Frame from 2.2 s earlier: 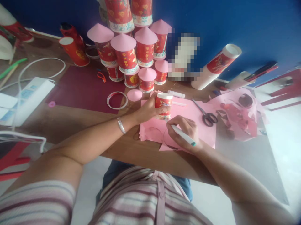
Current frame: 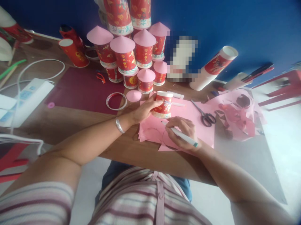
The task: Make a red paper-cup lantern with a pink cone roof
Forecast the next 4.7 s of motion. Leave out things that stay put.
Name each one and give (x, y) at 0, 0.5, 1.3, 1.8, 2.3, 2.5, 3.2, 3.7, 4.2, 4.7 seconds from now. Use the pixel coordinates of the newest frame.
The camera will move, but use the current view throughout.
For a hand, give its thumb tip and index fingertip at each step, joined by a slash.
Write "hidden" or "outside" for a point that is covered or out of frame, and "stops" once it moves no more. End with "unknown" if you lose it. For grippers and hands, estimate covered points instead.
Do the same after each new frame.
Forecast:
left hand: (164, 101)/(167, 99) (166, 107)/(164, 98) (169, 109)/(164, 99) (169, 109)/(164, 99) (170, 110)/(165, 99) stops
right hand: (167, 127)/(167, 129) (168, 126)/(168, 129) (170, 122)/(169, 126) (169, 121)/(168, 125) (169, 121)/(169, 125) (170, 121)/(168, 125) (169, 121)/(168, 126) (168, 121)/(167, 125) (170, 120)/(168, 123) (171, 120)/(169, 124)

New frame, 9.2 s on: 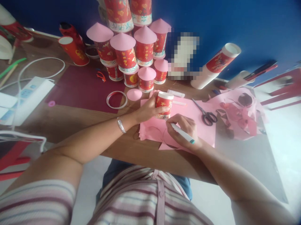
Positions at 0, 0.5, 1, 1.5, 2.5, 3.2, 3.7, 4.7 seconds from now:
red patterned paper cup: (164, 105) (164, 105) (163, 104) (161, 102) (163, 101) (167, 100) (170, 99) (161, 99)
white marker with teal end: (181, 132) (180, 132) (180, 140) (180, 139) (181, 118) (183, 117) (186, 115) (189, 128)
left hand: (171, 109)/(166, 97) (171, 109)/(165, 98) (169, 106)/(164, 97) (167, 102)/(164, 97) (166, 95)/(168, 96) (162, 91)/(166, 96) (165, 101)/(168, 93) (160, 96)/(163, 92)
right hand: (170, 121)/(168, 125) (169, 120)/(168, 124) (167, 129)/(166, 132) (166, 128)/(165, 131) (173, 113)/(173, 117) (180, 114)/(177, 118) (184, 112)/(180, 116) (178, 120)/(178, 113)

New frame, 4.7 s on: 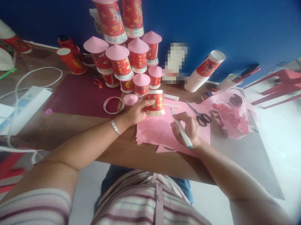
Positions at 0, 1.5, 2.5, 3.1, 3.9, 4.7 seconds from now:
white marker with teal end: (182, 130) (176, 134) stops
left hand: (154, 100)/(158, 96) (163, 106)/(160, 104) unknown
right hand: (172, 123)/(171, 115) (166, 124)/(164, 126) stops

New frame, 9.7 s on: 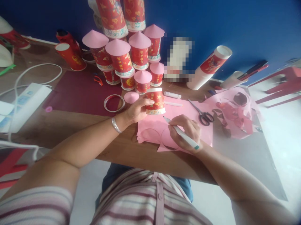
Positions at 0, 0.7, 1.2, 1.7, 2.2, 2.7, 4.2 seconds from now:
white marker with teal end: (183, 135) (183, 134) (180, 135) (179, 134) stops
left hand: (154, 102)/(157, 98) (155, 101)/(158, 98) (163, 104)/(160, 101) (161, 103)/(160, 100) (166, 104)/(162, 102) (165, 105)/(159, 98) (166, 106)/(161, 101)

